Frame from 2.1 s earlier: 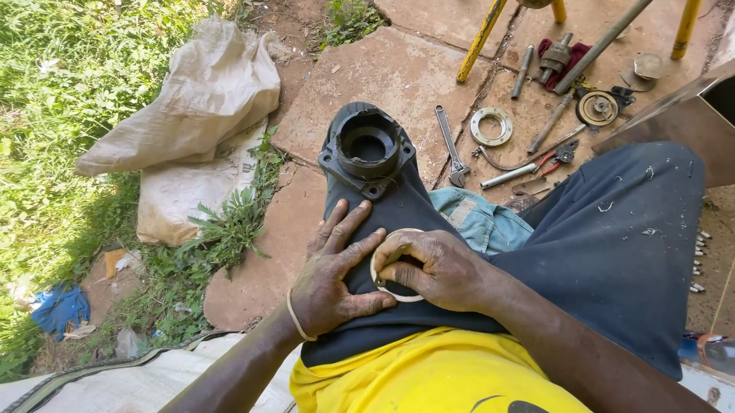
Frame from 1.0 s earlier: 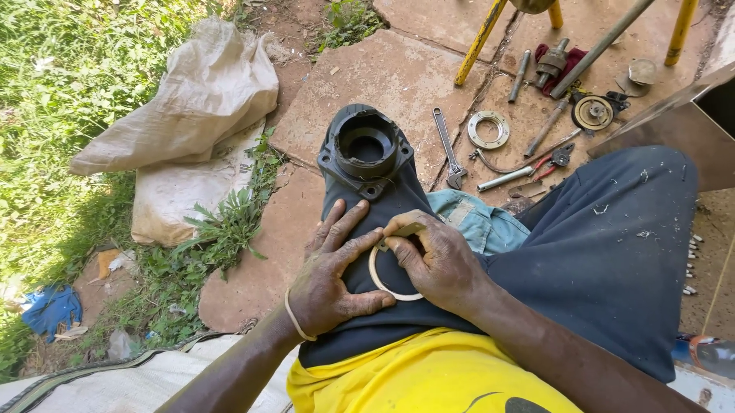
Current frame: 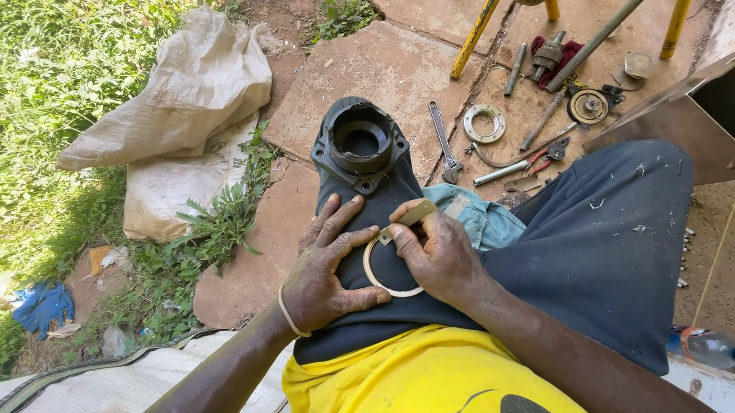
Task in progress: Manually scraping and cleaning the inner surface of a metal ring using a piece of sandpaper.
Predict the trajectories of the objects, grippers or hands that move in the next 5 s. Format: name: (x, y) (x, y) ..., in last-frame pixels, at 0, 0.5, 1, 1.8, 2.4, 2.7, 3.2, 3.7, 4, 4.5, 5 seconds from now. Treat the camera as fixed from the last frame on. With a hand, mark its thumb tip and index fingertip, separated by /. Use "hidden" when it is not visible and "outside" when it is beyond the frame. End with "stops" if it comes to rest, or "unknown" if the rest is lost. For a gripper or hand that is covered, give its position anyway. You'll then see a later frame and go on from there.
flat olive strip with a hole: (408, 220) (409, 218) (407, 219) (392, 233) (391, 230) (383, 255) (423, 220) (412, 250) (418, 245) (401, 225) (385, 233)
left hand: (395, 305)/(380, 229) (393, 303)/(378, 229) (392, 303)/(379, 229) (391, 304)/(380, 229) (391, 304)/(379, 227) (390, 305)/(378, 226) (384, 288)/(364, 233) (390, 294)/(365, 219) (381, 285)/(368, 230) (391, 306)/(370, 230) (387, 307)/(371, 234)
right hand: (399, 221)/(396, 220) (397, 222)/(392, 219) (402, 221)/(395, 217) (382, 236)/(380, 227) (376, 240)/(373, 234) (370, 267)/(369, 264) (418, 234)/(412, 224) (408, 258)/(404, 248) (411, 256)/(408, 245) (391, 238)/(390, 225) (382, 237)/(385, 226)

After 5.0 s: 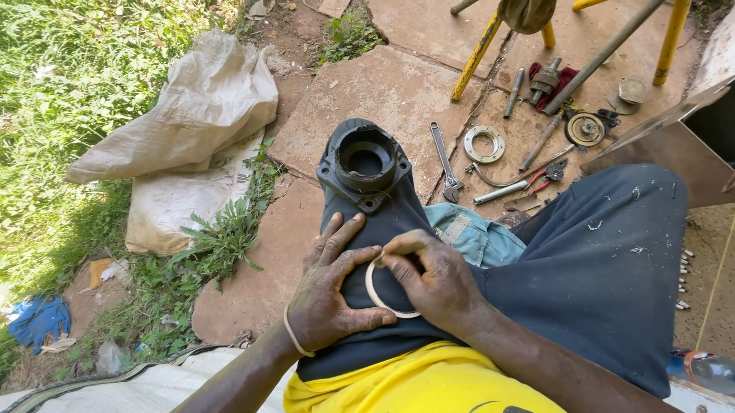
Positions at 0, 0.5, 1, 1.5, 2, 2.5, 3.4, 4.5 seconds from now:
flat olive strip with a hole: (394, 254) (393, 254) (394, 260) (393, 262) (388, 273) (406, 268) (412, 257) (394, 267)
right hand: (390, 258)/(394, 247) (382, 272)/(382, 260) (382, 276)/(380, 266) (383, 276)/(378, 269) (380, 289)/(375, 282) (399, 289)/(396, 282) (401, 274)/(397, 260) (386, 280)/(384, 269)

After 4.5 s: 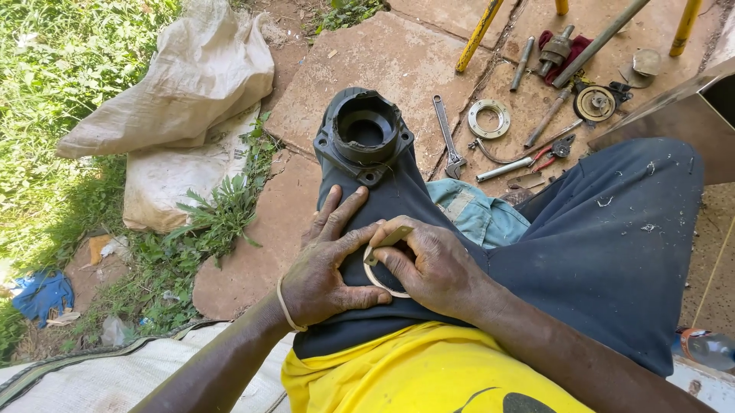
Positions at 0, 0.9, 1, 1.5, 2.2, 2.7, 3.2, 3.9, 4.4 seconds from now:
thin copper-colored metal ring: (399, 262) (397, 263) (397, 261) (398, 260) (399, 261) (400, 262) (397, 254) (396, 246) (391, 252)
flat olive strip with a hole: (389, 241) (389, 241) (389, 239) (394, 235) (388, 239) (387, 252) (397, 244) (427, 238) (417, 249)
left hand: (390, 304)/(385, 226) (388, 305)/(385, 229) (388, 304)/(386, 228) (390, 303)/(387, 225) (389, 303)/(386, 225) (388, 305)/(384, 226) (391, 298)/(382, 222) (392, 298)/(372, 214) (391, 308)/(373, 217)
right hand: (381, 255)/(380, 243) (382, 254)/(378, 242) (379, 258)/(376, 247) (388, 244)/(385, 234) (384, 249)/(381, 236) (381, 268)/(378, 261) (393, 264)/(388, 257) (417, 250)/(416, 242) (410, 262)/(409, 255)

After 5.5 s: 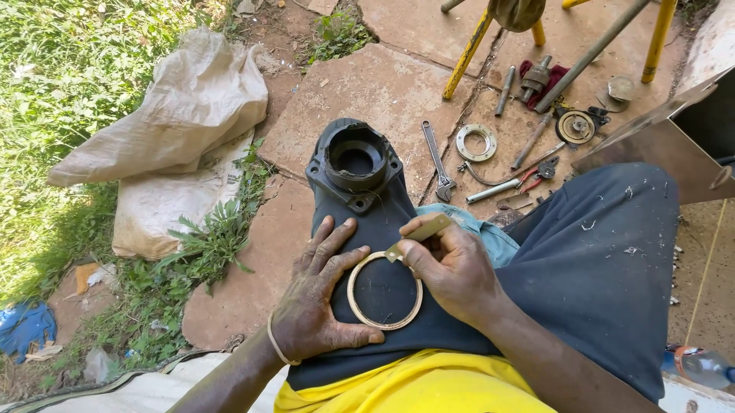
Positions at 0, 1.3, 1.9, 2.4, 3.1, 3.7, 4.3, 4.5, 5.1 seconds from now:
flat olive strip with a hole: (418, 236) (391, 245) (398, 242) (396, 246) (399, 246) (390, 257) stops
left hand: (385, 346)/(368, 252) (379, 337)/(355, 264) (380, 334)/(349, 271) (382, 333)/(355, 264) (380, 333)/(369, 253) stops
right hand: (405, 251)/(404, 236) (374, 258)/(377, 248) (385, 251)/(388, 239) (383, 259)/(382, 250) (384, 257)/(386, 243) (379, 266)/(380, 254) (380, 263)/(382, 253) (376, 272)/(374, 261) (379, 264)/(380, 254)

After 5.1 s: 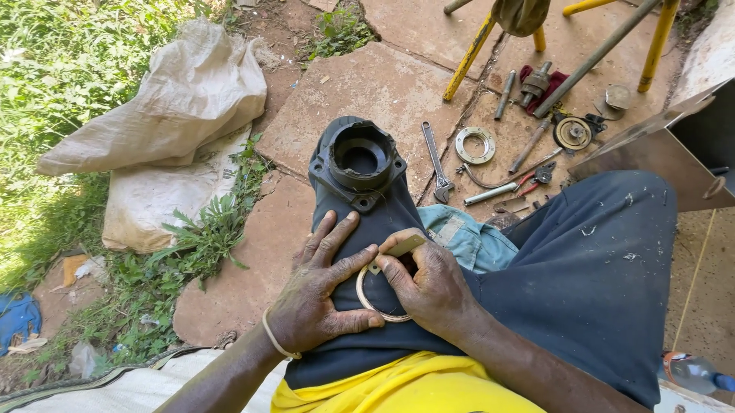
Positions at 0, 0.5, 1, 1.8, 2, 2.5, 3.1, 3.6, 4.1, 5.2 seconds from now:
thin copper-colored metal ring: (390, 286) (391, 287) (392, 286) (390, 288) (391, 286) (392, 285) (391, 285) (391, 285) (389, 271) (386, 280)
flat olive strip with a hole: (396, 251) (393, 254) (395, 248) (382, 262) (390, 252) (413, 243) (408, 245) (387, 267) (417, 243) (423, 249)
left hand: (382, 330)/(377, 252) (382, 329)/(379, 252) (382, 329)/(378, 250) (381, 329)/(378, 251) (381, 330)/(377, 251) (380, 330)/(376, 252) (381, 330)/(376, 252) (380, 330)/(377, 253) (372, 306)/(357, 249) (374, 317)/(357, 248)
right hand: (383, 263)/(385, 253) (382, 264)/(384, 252) (379, 266)/(380, 256) (370, 282)/(370, 271) (380, 260)/(382, 250) (395, 254)/(396, 244) (393, 251)/(398, 242) (373, 281)/(377, 275) (403, 257)/(407, 246) (409, 263)/(410, 250)

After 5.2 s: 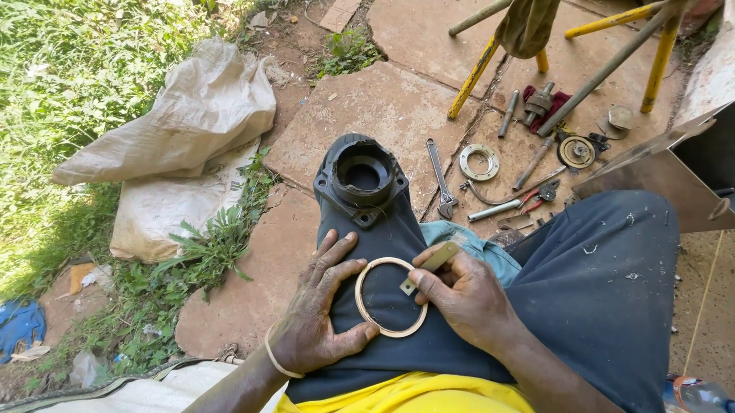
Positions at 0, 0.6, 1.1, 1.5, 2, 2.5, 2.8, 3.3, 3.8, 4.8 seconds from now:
flat olive strip with a hole: (428, 267) (422, 275) (422, 277) (425, 265) (420, 270) (402, 257) (403, 260) (398, 265) (406, 258) (394, 270)
left hand: (379, 334)/(364, 265) (386, 346)/(369, 270) (387, 369)/(370, 269) (394, 351)/(371, 271) (389, 355)/(370, 270) (393, 356)/(369, 271) (390, 358)/(372, 270) (386, 346)/(376, 270) stops
right hand: (414, 281)/(415, 268) (407, 288)/(407, 280) (411, 289)/(410, 279) (417, 277)/(416, 264) (406, 284)/(404, 277) (387, 270)/(389, 258) (387, 272)/(390, 259) (385, 276)/(389, 264) (393, 267)/(397, 257) (388, 277)/(390, 264)

